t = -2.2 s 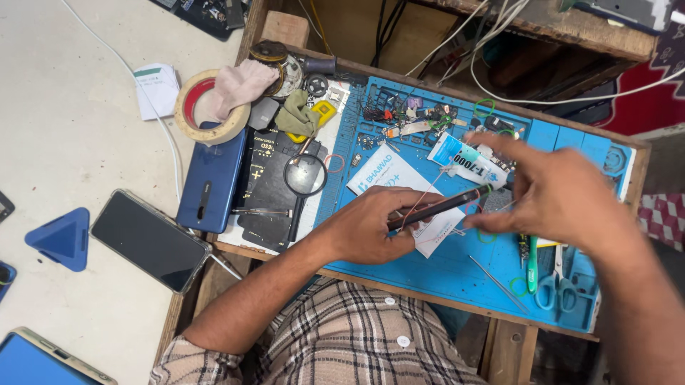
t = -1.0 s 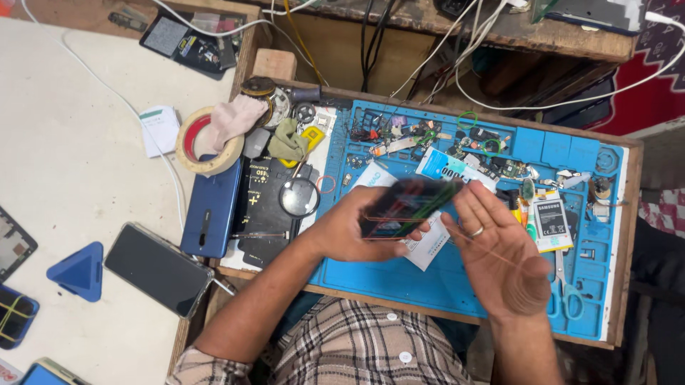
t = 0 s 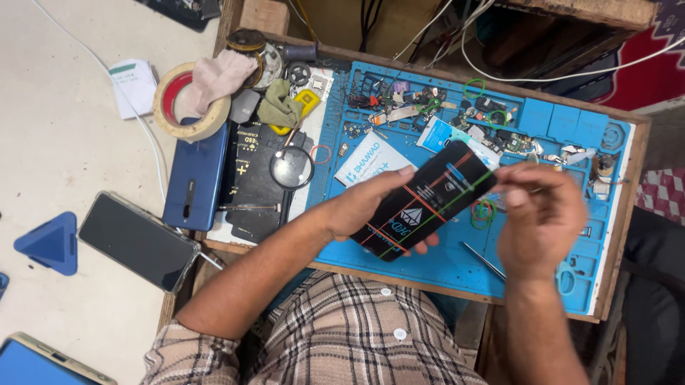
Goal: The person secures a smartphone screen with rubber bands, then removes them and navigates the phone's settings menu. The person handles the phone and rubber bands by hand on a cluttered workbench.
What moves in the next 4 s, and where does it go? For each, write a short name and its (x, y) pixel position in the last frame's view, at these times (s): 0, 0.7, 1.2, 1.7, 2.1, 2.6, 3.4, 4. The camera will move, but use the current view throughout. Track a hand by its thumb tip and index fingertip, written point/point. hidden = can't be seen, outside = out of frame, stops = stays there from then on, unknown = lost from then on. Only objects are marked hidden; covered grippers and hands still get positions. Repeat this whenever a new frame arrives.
black smartphone with HD+ printed screen protector: (425, 201) (413, 183) (414, 185) (418, 190) (373, 166) (361, 164) (378, 173) (370, 167)
orange-red rubber band: (424, 203) (413, 183) (413, 186) (416, 194) (371, 168) (360, 171) (376, 179) (369, 174)
pink-red rubber band: (470, 197) (470, 197) (470, 197) (470, 197) (470, 197) (471, 193) (525, 202) hidden
left hand: (412, 169)/(441, 211) (381, 160)/(434, 191) (381, 163)/(436, 193) (388, 164)/(440, 193) (348, 148)/(405, 163) (331, 143)/(387, 152) (350, 153)/(404, 163) (338, 138)/(399, 155)
right hand: (490, 187)/(503, 169) (445, 210)/(447, 204) (446, 212)/(448, 205) (446, 210)/(461, 196) (546, 196)/(550, 196) (475, 212)/(478, 197) (545, 203)/(536, 204) (442, 329)/(447, 330)

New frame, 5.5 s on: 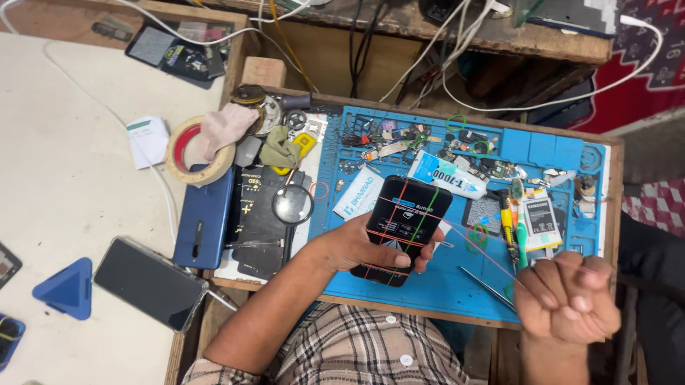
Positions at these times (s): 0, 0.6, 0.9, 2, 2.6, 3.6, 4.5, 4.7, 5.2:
black smartphone with HD+ printed screen protector: (402, 230) (445, 226) (439, 248) (436, 253) (434, 263) (396, 196) (404, 196) stops
orange-red rubber band: (398, 238) hidden hidden (435, 257) (440, 264) (399, 205) stops
pink-red rubber band: (482, 253) (466, 225) (488, 252) (463, 229) (478, 253) (404, 243) (404, 240) (400, 245) (399, 247)
left hand: (407, 266)/(436, 235) (443, 276)/(459, 241) (427, 289)/(436, 242) (434, 202)/(474, 262) (404, 181)/(458, 238) (342, 154)/(427, 183) (365, 153)/(430, 170) (368, 154)/(430, 174) (368, 154)/(431, 179)
right hand: (592, 278)/(595, 288) (551, 258)/(497, 197) (484, 281)/(471, 222) (492, 246)/(495, 221) (483, 232)/(465, 219) (411, 259)/(436, 234) (410, 247)/(427, 218) (393, 244)/(406, 215) (396, 287)/(406, 251)

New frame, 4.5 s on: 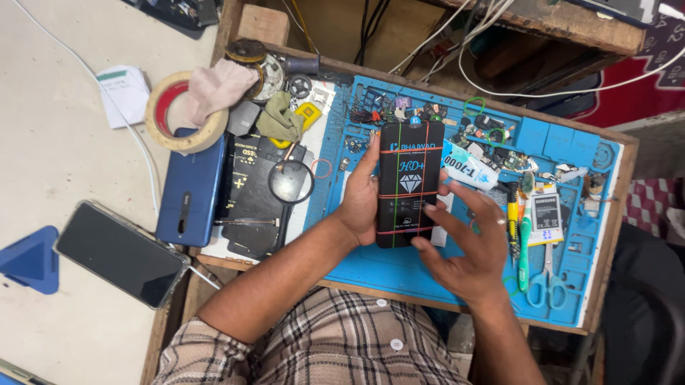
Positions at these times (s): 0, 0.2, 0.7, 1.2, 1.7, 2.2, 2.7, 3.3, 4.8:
left hand: (370, 134)/(440, 159) (374, 136)/(440, 163) (374, 135)/(440, 169) (376, 138)/(441, 165) (392, 148)/(452, 179) (394, 149)/(451, 167) (393, 156)/(446, 173) (392, 155)/(447, 171) (383, 148)/(446, 168)
right hand: (413, 239)/(434, 210) (395, 235)/(412, 206) (396, 280)/(408, 242) (419, 271)/(432, 219) (457, 248)/(474, 191) (434, 258)/(445, 207) (393, 282)/(402, 224) (412, 255)/(425, 208) (408, 271)/(420, 223)

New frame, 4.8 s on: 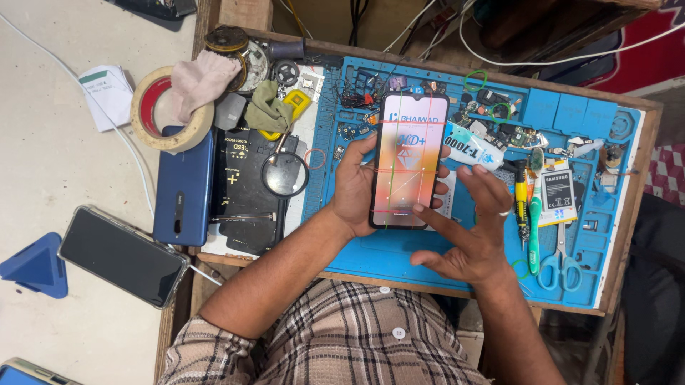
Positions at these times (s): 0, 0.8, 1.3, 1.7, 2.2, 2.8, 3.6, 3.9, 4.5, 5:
black smartphone with HD+ printed screen protector: (408, 161) (428, 187) (432, 188) (422, 194) (417, 192) (424, 159) (409, 149) (408, 148) (409, 144) (412, 157)
orange-red rubber band: (406, 171) (424, 195) (428, 197) (417, 203) (413, 201) (421, 170) (408, 161) (406, 161) (408, 157) hidden
pink-red rubber band: (398, 213) (410, 234) (413, 236) (407, 240) (402, 238) (416, 210) (406, 202) (406, 202) (406, 199) hidden
left hand: (373, 132)/(443, 149) (399, 151)/(459, 167) (400, 151)/(461, 167) (399, 150)/(465, 176) (399, 149)/(462, 171) (387, 138)/(442, 141) (366, 127)/(429, 123) (364, 127)/(427, 121) (363, 123)/(430, 121) (372, 133)/(435, 129)
right hand: (407, 261)/(418, 209) (459, 202)/(468, 196) (464, 204)/(473, 198) (457, 232)/(471, 222) (446, 226)/(459, 223) (429, 218)/(456, 188) (415, 221)/(407, 215) (432, 222)/(430, 217) (429, 232)/(425, 236) (446, 214)/(450, 183)

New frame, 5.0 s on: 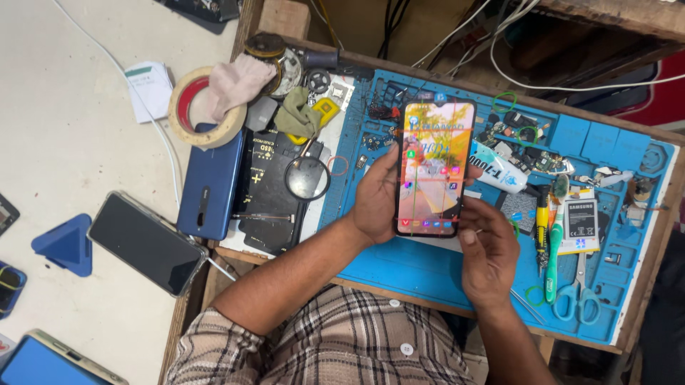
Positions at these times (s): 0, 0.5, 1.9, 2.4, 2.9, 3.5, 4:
black smartphone with HD+ printed screen protector: (433, 168) (472, 198) hidden hidden hidden hidden hidden
pale pink cloth: (239, 83) (239, 83) (239, 83) (249, 78) (254, 104) (274, 117) (334, 122)
olive green cloth: (296, 114) (296, 114) (296, 114) (296, 114) (296, 114) (314, 106) (376, 99)
left hand: (396, 141)/(459, 142) (445, 168)/(482, 174) outside/(397, 328) (256, 136)/(221, 85) (224, 131)/(219, 120) (240, 164)/(226, 133) (184, 202)/(105, 177)
right hand: (463, 228)/(470, 197) (523, 216)/(483, 184) unknown

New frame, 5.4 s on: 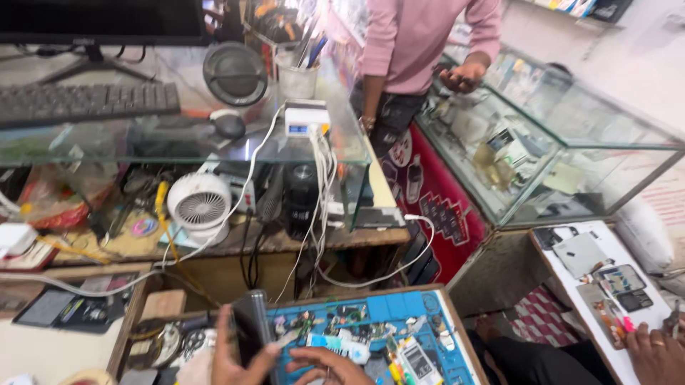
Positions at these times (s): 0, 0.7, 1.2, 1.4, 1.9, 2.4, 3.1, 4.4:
smartphone in clear case: (253, 334) (354, 305) (351, 306) (352, 308) (349, 313) (349, 317) (347, 319) (338, 331)
left hand: (266, 351)/(225, 311) (331, 324)/(321, 289) (350, 362)/(326, 300) (351, 368)/(330, 305) (344, 374)/(332, 310) (343, 368)/(335, 310) outside/(331, 313) (333, 360)/(326, 320)
right hand: (316, 378)/(299, 352) (354, 345)/(365, 304) (354, 360)/(368, 322) (352, 361)/(364, 325) (372, 355)/(363, 323) (367, 357)/(367, 326) (362, 374)/(370, 328) (369, 376)/(359, 339)

